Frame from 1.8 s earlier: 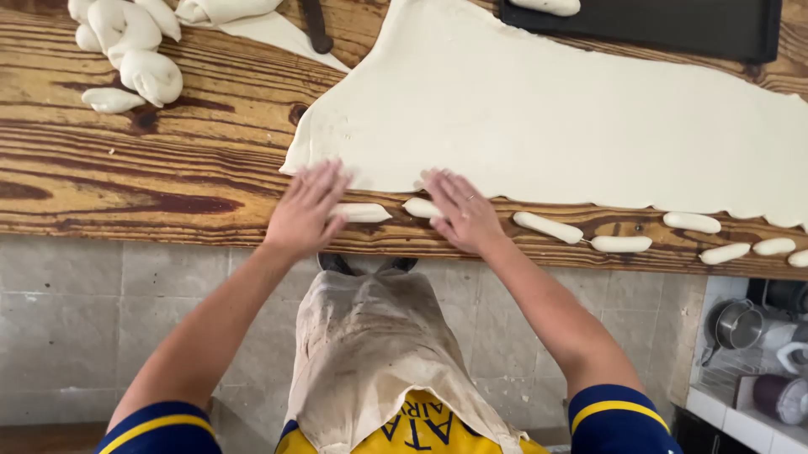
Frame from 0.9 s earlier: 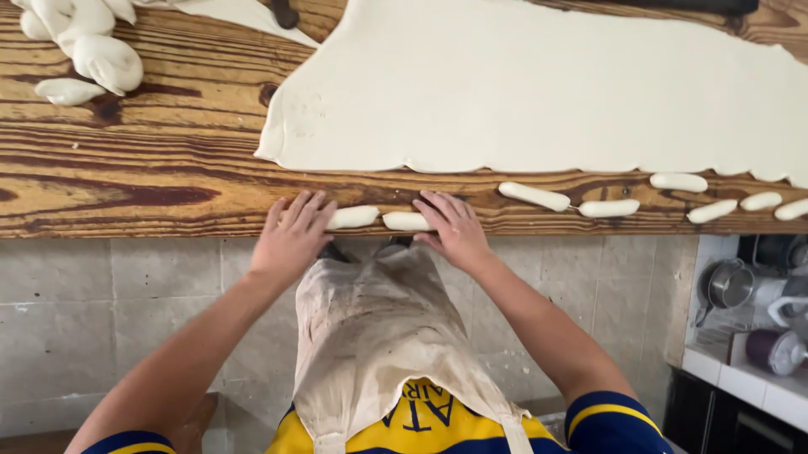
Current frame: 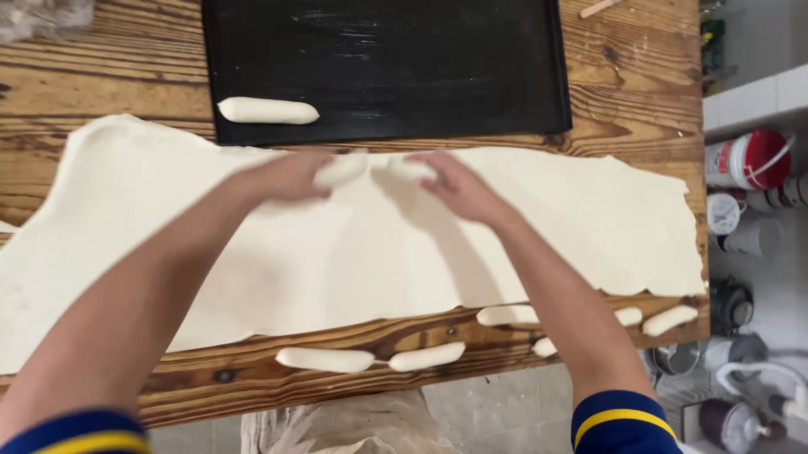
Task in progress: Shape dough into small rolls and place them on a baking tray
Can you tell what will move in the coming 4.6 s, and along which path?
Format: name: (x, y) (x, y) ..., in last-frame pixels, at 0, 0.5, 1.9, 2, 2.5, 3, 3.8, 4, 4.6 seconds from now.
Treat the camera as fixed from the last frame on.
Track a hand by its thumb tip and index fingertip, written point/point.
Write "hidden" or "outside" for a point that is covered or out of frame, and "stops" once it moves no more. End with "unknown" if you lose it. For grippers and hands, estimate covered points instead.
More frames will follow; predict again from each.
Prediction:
plump dough roll: (338, 170) (354, 112) (359, 115) (359, 112) (358, 110) (363, 105) stops
small dough roll: (410, 169) (442, 104) (454, 104) (454, 103) (447, 106) stops
slender dough roll: (326, 361) (326, 361) (326, 361) (326, 361) (326, 361) (341, 357) (321, 350) (322, 381) (475, 200)
left hand: (330, 195)/(338, 168) (347, 123)/(359, 99) (426, 120)/(426, 102) (426, 124)/(425, 102) (424, 120)/(424, 99) (331, 373)/(334, 341) (331, 373)/(315, 327) (308, 409)/(309, 380) (455, 207)/(474, 192)
right hand: (420, 182)/(409, 157) (410, 115)/(407, 77) (465, 108)/(463, 89) (467, 105)/(466, 86) (465, 109)/(466, 91) (364, 383)/(355, 347) (325, 369)/(323, 332) (331, 408)/(329, 385) (511, 211)/(506, 189)

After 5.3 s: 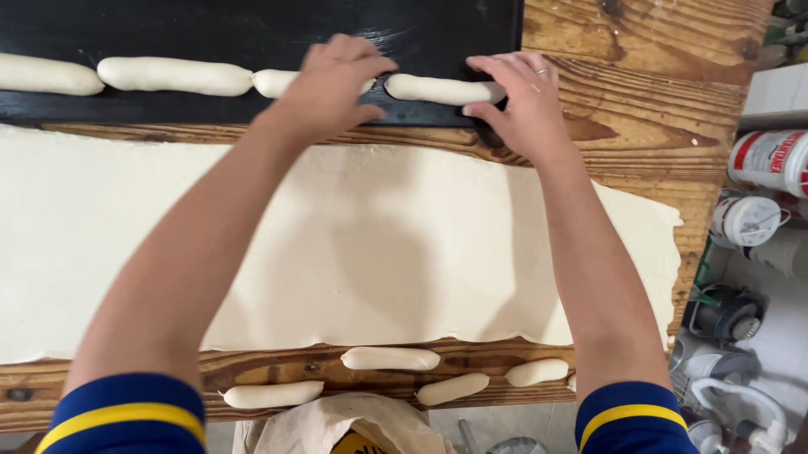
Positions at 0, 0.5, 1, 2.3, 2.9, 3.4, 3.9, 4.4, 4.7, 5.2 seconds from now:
plump dough roll: (174, 76) (174, 76) (181, 81) (198, 83) stops
small dough roll: (309, 84) (324, 87) (322, 89) (332, 89) stops
small dough roll: (273, 395) (273, 395) (273, 395) (273, 395) (283, 389) (147, 453) (157, 446) (156, 434) (164, 389) (142, 420)
small dough roll: (391, 359) (391, 359) (391, 359) (391, 359) (385, 372) (321, 445) outside (334, 424) (325, 402) (323, 424)
left hand: (378, 117)/(393, 67) (290, 103)/(295, 74) (228, 108)/(218, 53) (189, 272)/(188, 253) (300, 407)/(301, 387) outside/(207, 447) outside outside/(208, 440) (198, 378)/(192, 334) (160, 411)/(164, 411)
right hand: (462, 107)/(471, 64) (333, 92)/(341, 73) (304, 102)/(315, 58) (294, 256)/(296, 218) (362, 371)/(356, 350) (303, 439)/(299, 409) outside/(279, 448) (320, 449)/(317, 402) (318, 387)/(324, 340) (347, 386)/(335, 369)

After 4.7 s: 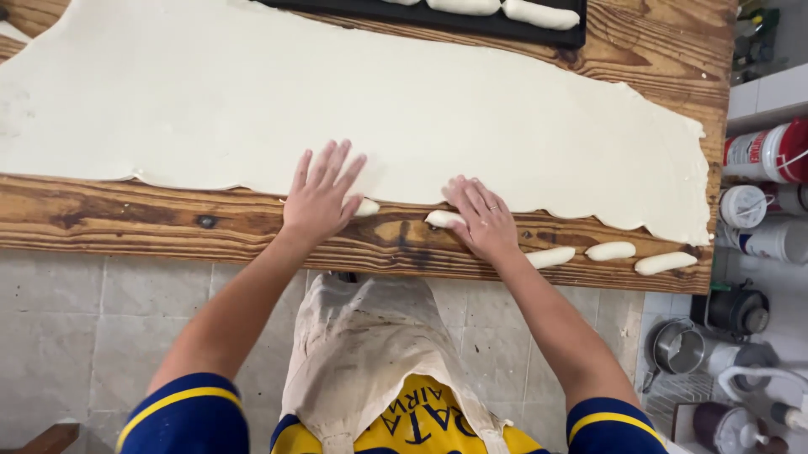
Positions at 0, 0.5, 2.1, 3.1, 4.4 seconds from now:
small dough roll: (335, 206) (316, 233) outside hidden outside
small dough roll: (462, 223) (464, 238) hidden hidden outside
small dough roll: (548, 257) (548, 257) (548, 257) (549, 260) (328, 249)
short dough roll: (610, 251) (610, 251) hidden (606, 244) (486, 252)
left hand: (362, 199)/(364, 158) (330, 224)/(325, 234) outside (548, 270)/(552, 257) (335, 261)/(327, 236)
right hand: (447, 226)/(451, 188) (472, 222)/(456, 218) unknown

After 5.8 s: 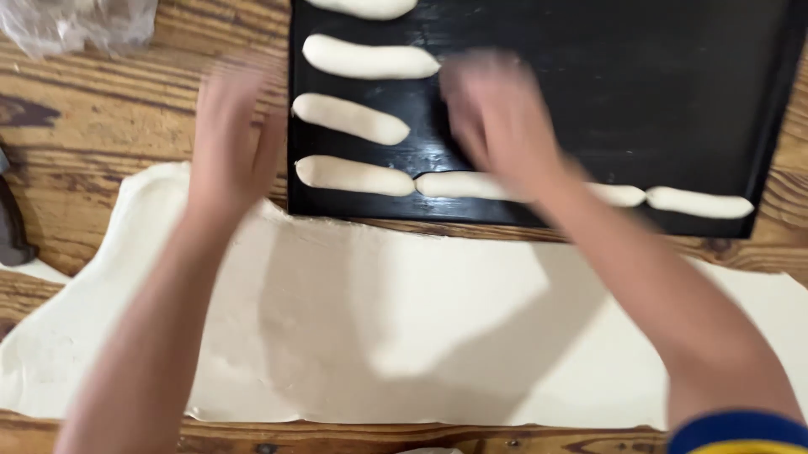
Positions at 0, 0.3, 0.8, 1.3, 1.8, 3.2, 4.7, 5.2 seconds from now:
left hand: (277, 115)/(283, 77) (279, 426)/(284, 416) outside/(310, 449) outside/(423, 443) outside outside unknown
right hand: (462, 104)/(461, 110) (528, 453)/(524, 432) outside outside/(751, 453) outside outside outside outside

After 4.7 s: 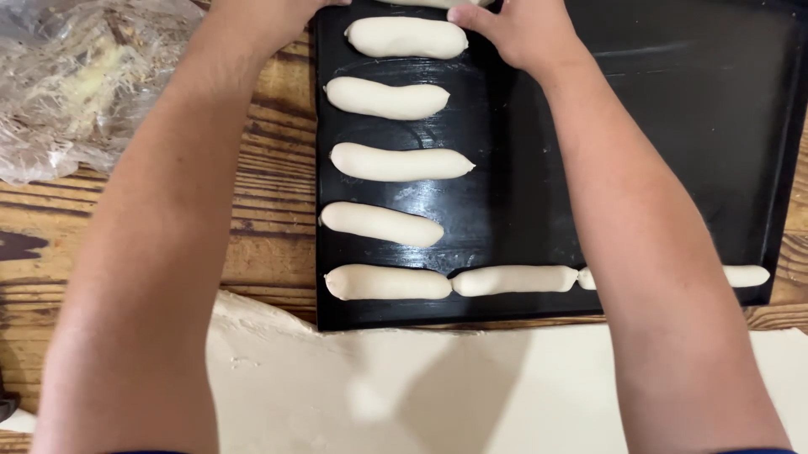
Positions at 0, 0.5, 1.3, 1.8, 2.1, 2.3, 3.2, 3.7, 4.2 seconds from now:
short dough roll: (405, 37) (405, 33) (408, 421) outside outside outside outside outside outside
right hand: (454, 9)/(479, 6) (425, 47)/(425, 17) (425, 439)/(416, 406) outside outside outside outside outside outside

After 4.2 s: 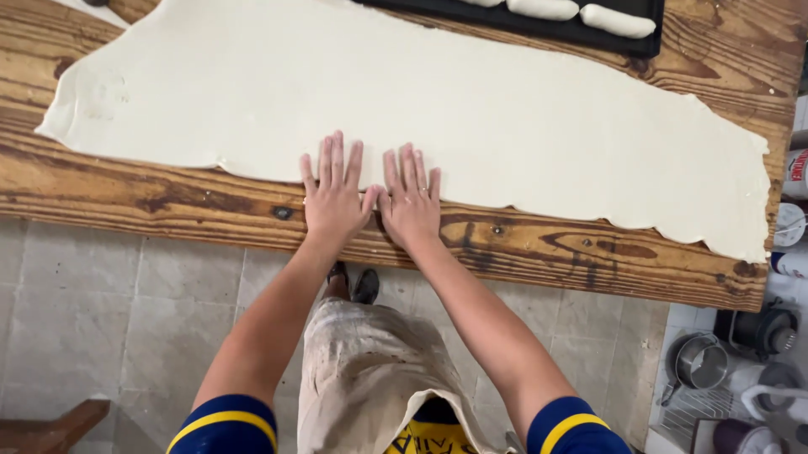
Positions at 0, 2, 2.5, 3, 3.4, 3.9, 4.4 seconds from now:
small dough roll: outside outside outside (363, 173) (358, 211) (363, 211) (367, 191)
short dough roll: (372, 202) outside outside outside outside outside hidden
right hand: (376, 196)/(387, 158) outside outside (370, 153)/(362, 141) (367, 230)/(365, 195) (367, 220)/(364, 179) (367, 183)/(379, 144)

